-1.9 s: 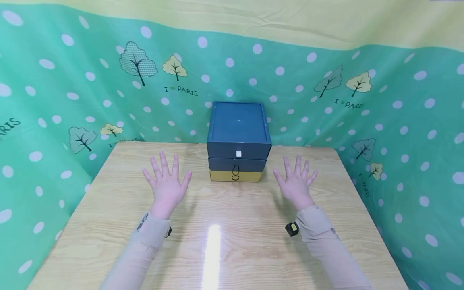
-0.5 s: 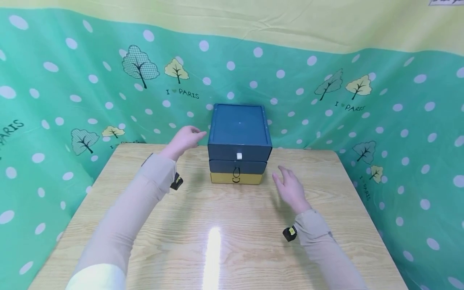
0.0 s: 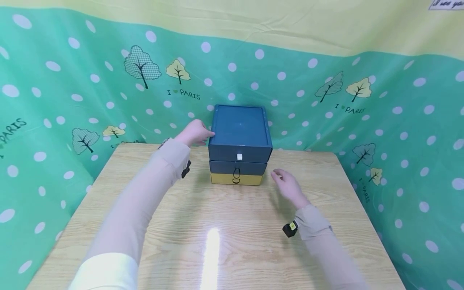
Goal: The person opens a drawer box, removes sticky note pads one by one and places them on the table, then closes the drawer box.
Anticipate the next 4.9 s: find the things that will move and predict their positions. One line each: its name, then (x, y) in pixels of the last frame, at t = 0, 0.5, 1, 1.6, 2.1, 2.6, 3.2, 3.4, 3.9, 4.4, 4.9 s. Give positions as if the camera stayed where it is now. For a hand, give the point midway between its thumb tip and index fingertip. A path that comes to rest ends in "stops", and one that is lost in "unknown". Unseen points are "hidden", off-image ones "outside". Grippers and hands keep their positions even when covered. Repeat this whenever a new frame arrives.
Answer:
right hand: (271, 172) (262, 176) (245, 170) (235, 161) (238, 158) (239, 157) (238, 158) (238, 158) (238, 159) (238, 162) (239, 165)

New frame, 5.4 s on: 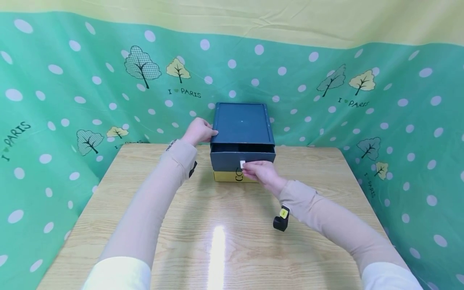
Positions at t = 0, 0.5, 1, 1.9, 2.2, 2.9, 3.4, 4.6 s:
dark blue drawer with white pull tab: (243, 160) (242, 162) (242, 164) (243, 167) (243, 169) (243, 173) (243, 176) (243, 181)
right hand: (240, 166) (241, 170) (241, 172) (241, 175) (241, 177) (243, 182) (242, 185) (241, 191)

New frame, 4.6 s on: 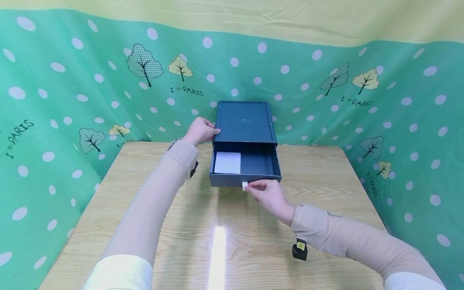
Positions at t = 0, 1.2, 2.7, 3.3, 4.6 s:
dark blue drawer with white pull tab: (245, 180) (246, 185) (246, 189) stops
right hand: (244, 190) (245, 195) (244, 200) (243, 215) (242, 181)

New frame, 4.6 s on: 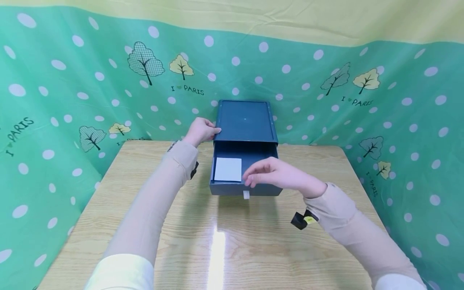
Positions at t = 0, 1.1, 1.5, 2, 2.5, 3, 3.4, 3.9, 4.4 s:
right hand: (243, 180) (227, 143) (222, 158) (229, 170) (230, 169) stops

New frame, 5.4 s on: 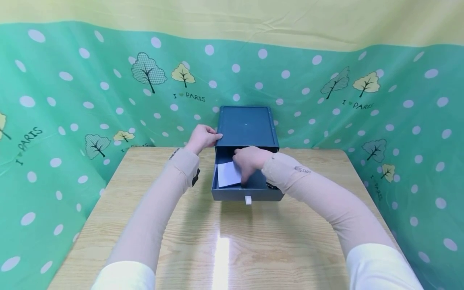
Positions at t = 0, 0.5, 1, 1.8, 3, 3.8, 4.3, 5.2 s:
pale lavender sticky note pad: (230, 173) (230, 173) (230, 172) (231, 166) (254, 157) (269, 157) (276, 158) (293, 163)
right hand: (236, 175) (237, 172) (238, 173) (237, 166) (260, 159) (277, 157) (283, 158) (298, 166)

